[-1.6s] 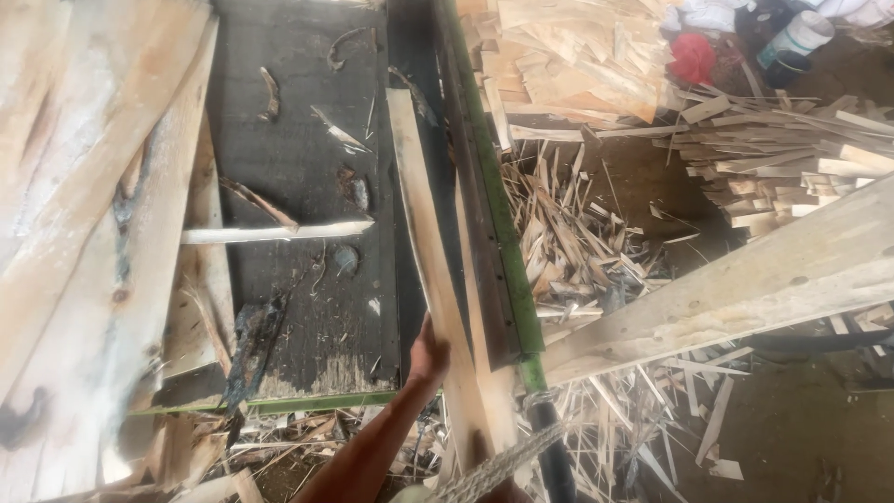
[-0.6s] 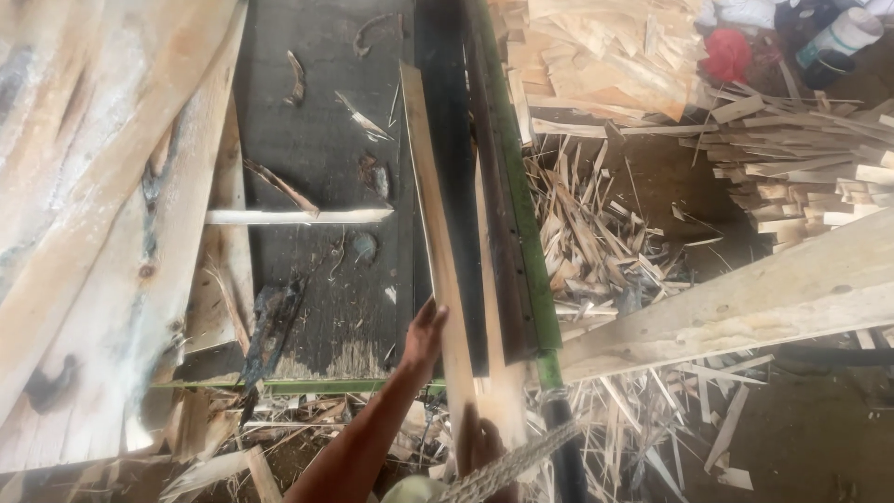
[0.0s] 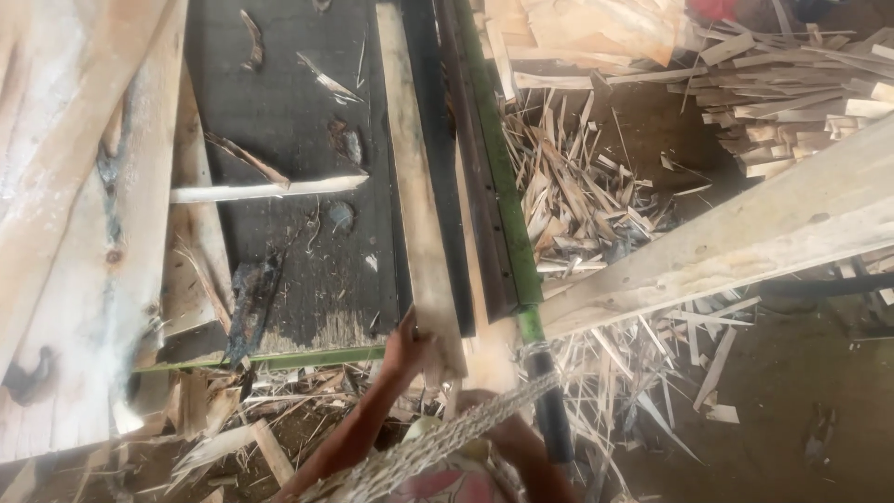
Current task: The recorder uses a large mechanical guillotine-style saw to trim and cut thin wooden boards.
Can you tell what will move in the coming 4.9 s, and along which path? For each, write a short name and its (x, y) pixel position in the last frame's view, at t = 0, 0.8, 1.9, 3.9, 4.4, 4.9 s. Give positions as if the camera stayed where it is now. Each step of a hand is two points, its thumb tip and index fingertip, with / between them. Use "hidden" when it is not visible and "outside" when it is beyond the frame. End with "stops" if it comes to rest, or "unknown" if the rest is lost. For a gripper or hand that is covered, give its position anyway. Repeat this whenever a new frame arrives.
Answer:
narrow straight wooden strip: (418, 203) (435, 177) (428, 170) (242, 216) stops
wide thin wooden board with curved bark edge: (481, 314) (481, 314) (481, 314) (480, 283) (502, 288) (493, 293)
green guillotine blade lever with black handle: (500, 196) (485, 204) (471, 202) (482, 202) stops
left hand: (430, 336)/(419, 303) (438, 292)/(424, 256) (436, 281)/(424, 249) unknown
right hand: (465, 407)/(462, 397) (509, 417)/(523, 379) (506, 401)/(521, 367) (493, 441)/(522, 424) (508, 413)/(512, 396) (502, 436)/(509, 416)

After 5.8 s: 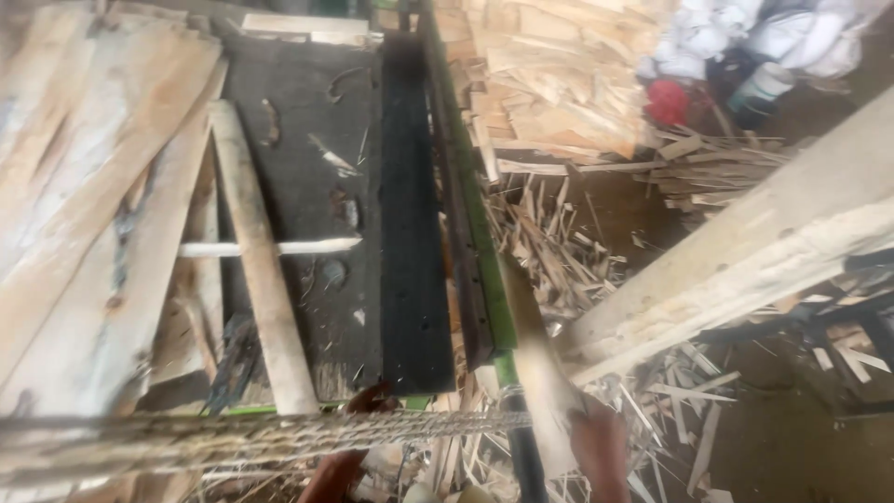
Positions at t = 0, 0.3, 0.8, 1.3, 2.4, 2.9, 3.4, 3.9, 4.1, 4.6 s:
wide thin wooden board with curved bark edge: (531, 342) (540, 311) (561, 258) (521, 212) (388, 277) (389, 297) (408, 298) (399, 286) (400, 289) (416, 288)
left hand: (387, 424)/(389, 416) (448, 338)/(446, 318) (539, 269)/(504, 246) (486, 182)/(482, 161) (368, 317)/(359, 293) (372, 377)/(363, 348) (379, 408)/(370, 379) (387, 398)/(377, 368) (385, 363)/(371, 323) (395, 370)/(383, 333)
right hand: (575, 411)/(576, 394) (618, 414)/(621, 389) (675, 426)/(681, 400) (581, 375)/(585, 353) (509, 443)/(520, 399) (502, 438)/(514, 390) (498, 434)/(516, 392) (502, 441)/(520, 395) stops

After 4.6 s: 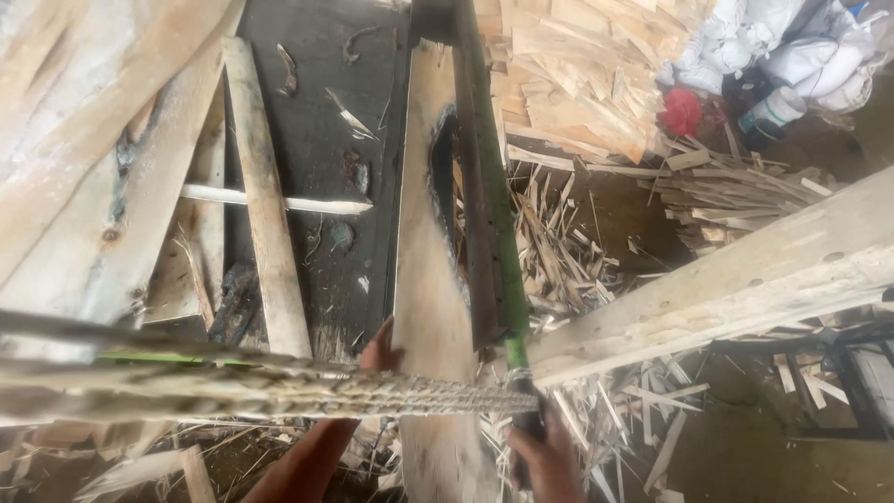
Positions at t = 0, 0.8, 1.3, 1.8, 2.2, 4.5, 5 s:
wide thin wooden board with curved bark edge: (426, 265) (427, 251) (434, 227) (426, 210) (428, 217) (427, 244) (418, 249)
left hand: (396, 346)/(386, 307) (406, 352)/(394, 320) (405, 291)/(403, 257) (398, 272)/(397, 240) (401, 275)/(391, 246) (432, 354)/(429, 323) (392, 328)/(384, 292)
right hand: (506, 428)/(521, 392) (496, 416)/(513, 384) (485, 437)/(506, 408) (491, 426)/(508, 396) (514, 420)/(527, 392) (395, 473)/(397, 474) (395, 462)/(394, 453)

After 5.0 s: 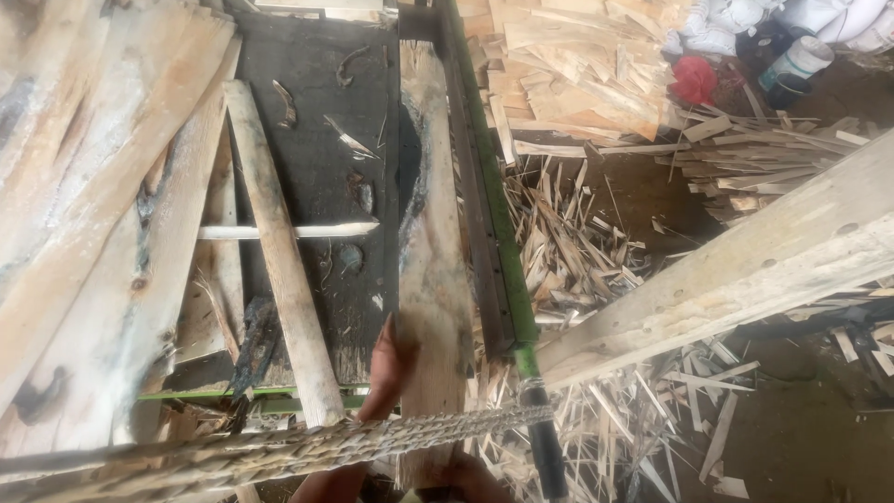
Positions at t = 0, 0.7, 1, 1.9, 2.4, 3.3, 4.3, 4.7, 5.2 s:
wide thin wooden board with curved bark edge: (433, 258) (426, 257) (424, 261) (403, 250) (386, 250) (270, 258) (153, 237) (226, 255) (252, 248)
green guillotine blade lever with black handle: (500, 238) (500, 238) (500, 238) (500, 238) (500, 238) (500, 238) (494, 217) (497, 221) (506, 208)
left hand: (416, 339)/(404, 305) (403, 336)/(404, 322) (408, 344)/(412, 327) (400, 332)/(400, 316) (363, 323)/(363, 296) (289, 271)/(315, 279) (131, 265)/(117, 270) (217, 261)/(211, 262) (233, 254)/(244, 254)
right hand: (434, 471)/(433, 462) (430, 481)/(427, 475) (431, 487)/(421, 478) (438, 451)/(433, 451) (421, 463)/(418, 460) (414, 401)/(406, 404) (537, 364)/(536, 344) (523, 419)/(540, 380) (548, 406)/(551, 376)

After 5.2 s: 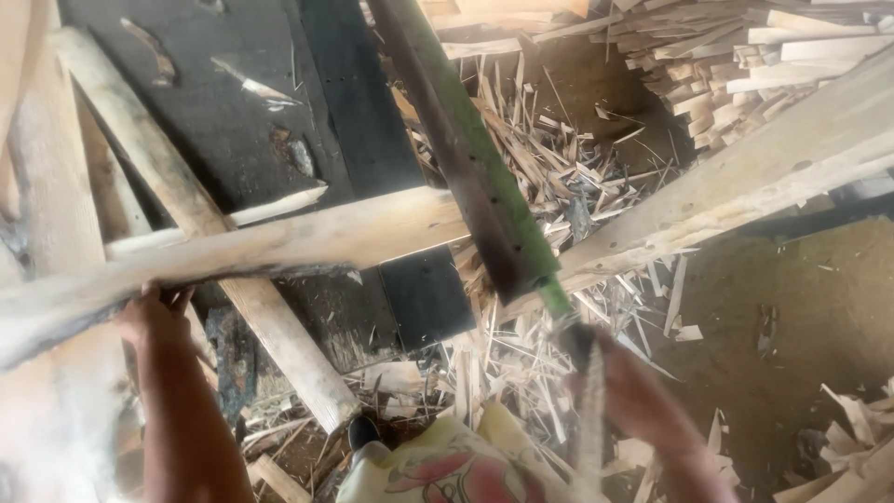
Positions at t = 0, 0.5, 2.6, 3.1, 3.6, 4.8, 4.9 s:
wide thin wooden board with curved bark edge: (161, 265) (171, 284) (301, 243) (352, 267) (361, 292) (264, 273) (264, 272)
green guillotine blade lever with black handle: (482, 168) (457, 187) (509, 230) stops
left hand: (138, 282)/(153, 275) (174, 285)/(162, 281) (286, 222)/(289, 200) (350, 267)/(342, 278) (370, 299)/(375, 294) (286, 288)/(274, 284) (287, 284)/(274, 280)
right hand: (567, 369)/(560, 335) (531, 376)/(515, 355) unknown

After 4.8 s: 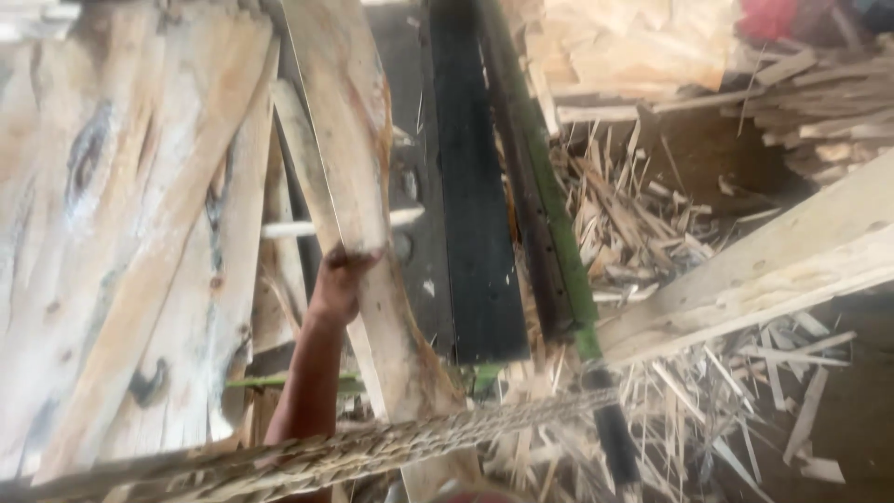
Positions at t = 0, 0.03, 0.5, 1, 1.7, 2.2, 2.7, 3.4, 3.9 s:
wide thin wooden board with curved bark edge: (366, 251) (366, 251) (421, 216) (444, 244) (456, 217) (450, 218) (457, 211) (459, 192) (459, 191)
green guillotine blade lever with black handle: (546, 217) (546, 217) (546, 217) (546, 217) (524, 213) (501, 211) (504, 196) (512, 217) (513, 207)
left hand: (378, 254)/(370, 253) (379, 251)/(372, 250) (428, 222)/(422, 223) (438, 406)/(438, 403) (457, 352)/(465, 348) (477, 367)/(463, 340) (483, 362)/(462, 330) (463, 306)/(451, 273) (462, 291)/(450, 258)

